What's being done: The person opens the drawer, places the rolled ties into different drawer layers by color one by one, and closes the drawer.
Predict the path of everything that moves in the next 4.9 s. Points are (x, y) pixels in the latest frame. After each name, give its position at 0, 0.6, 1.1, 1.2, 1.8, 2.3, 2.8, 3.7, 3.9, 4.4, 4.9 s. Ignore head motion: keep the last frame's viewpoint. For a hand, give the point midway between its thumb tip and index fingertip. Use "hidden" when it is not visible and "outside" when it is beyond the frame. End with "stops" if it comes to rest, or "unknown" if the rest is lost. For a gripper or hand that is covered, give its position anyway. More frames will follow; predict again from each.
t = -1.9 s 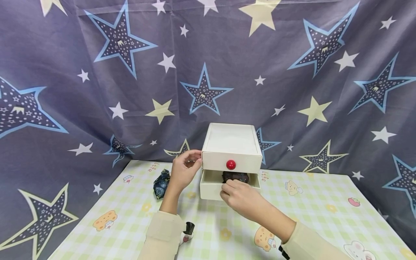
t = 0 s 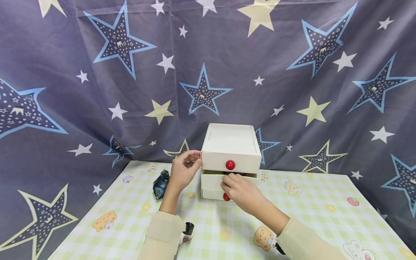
right hand: (221, 186) (221, 182) (221, 181) (221, 181) (222, 181) (222, 181) (222, 183) (242, 167) (246, 163) (255, 155) (255, 156)

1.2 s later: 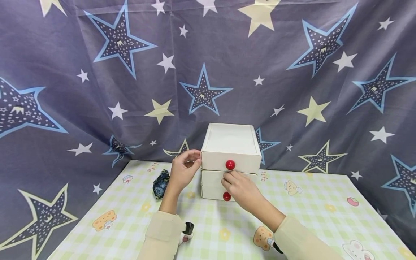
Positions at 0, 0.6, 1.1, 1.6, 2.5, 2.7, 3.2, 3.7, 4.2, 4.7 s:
right hand: (221, 181) (222, 181) (222, 181) (222, 183) (242, 167) (246, 163) (255, 155) (255, 156) stops

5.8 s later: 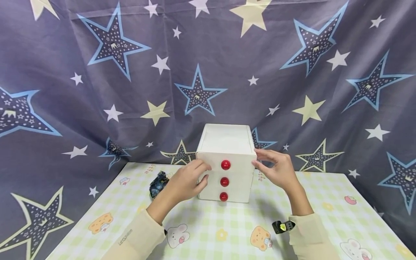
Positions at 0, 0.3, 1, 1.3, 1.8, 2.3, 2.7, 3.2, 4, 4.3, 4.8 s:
left hand: (204, 173) (205, 184) (217, 206) (220, 207) (220, 203) stops

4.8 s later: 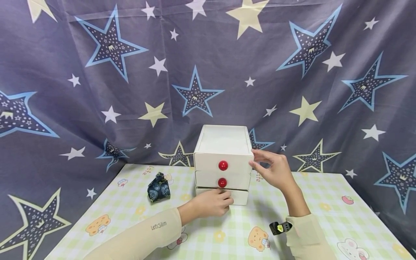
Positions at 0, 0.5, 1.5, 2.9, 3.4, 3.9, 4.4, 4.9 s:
white bottom drawer with red knob: (222, 196) (222, 198) (222, 202) (221, 206) (222, 208) stops
left hand: (219, 202) (218, 206) (218, 212) (218, 219) (219, 222) stops

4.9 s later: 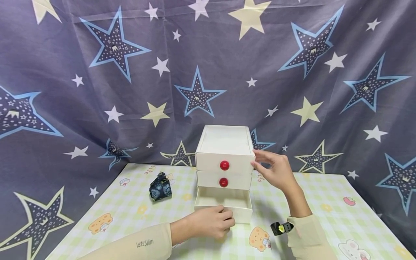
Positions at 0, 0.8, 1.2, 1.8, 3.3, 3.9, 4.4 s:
white bottom drawer with red knob: (223, 209) (223, 212) (222, 213) (223, 216) (223, 221) stops
left hand: (221, 223) (220, 227) (220, 230) (222, 236) (221, 250) (223, 254) (221, 243)

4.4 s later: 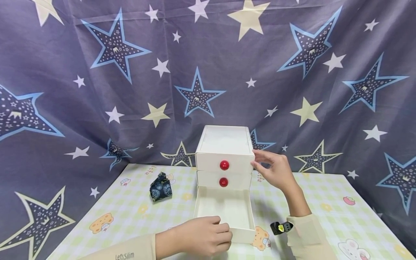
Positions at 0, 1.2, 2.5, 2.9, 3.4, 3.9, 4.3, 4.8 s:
rolled blue patterned tie: (161, 188) (161, 188) (162, 188) (163, 186) (164, 184) (163, 180) (162, 177) (165, 176)
left hand: (221, 243) (195, 203) (167, 186) (161, 185) (160, 185) (162, 181) (161, 178) (163, 175)

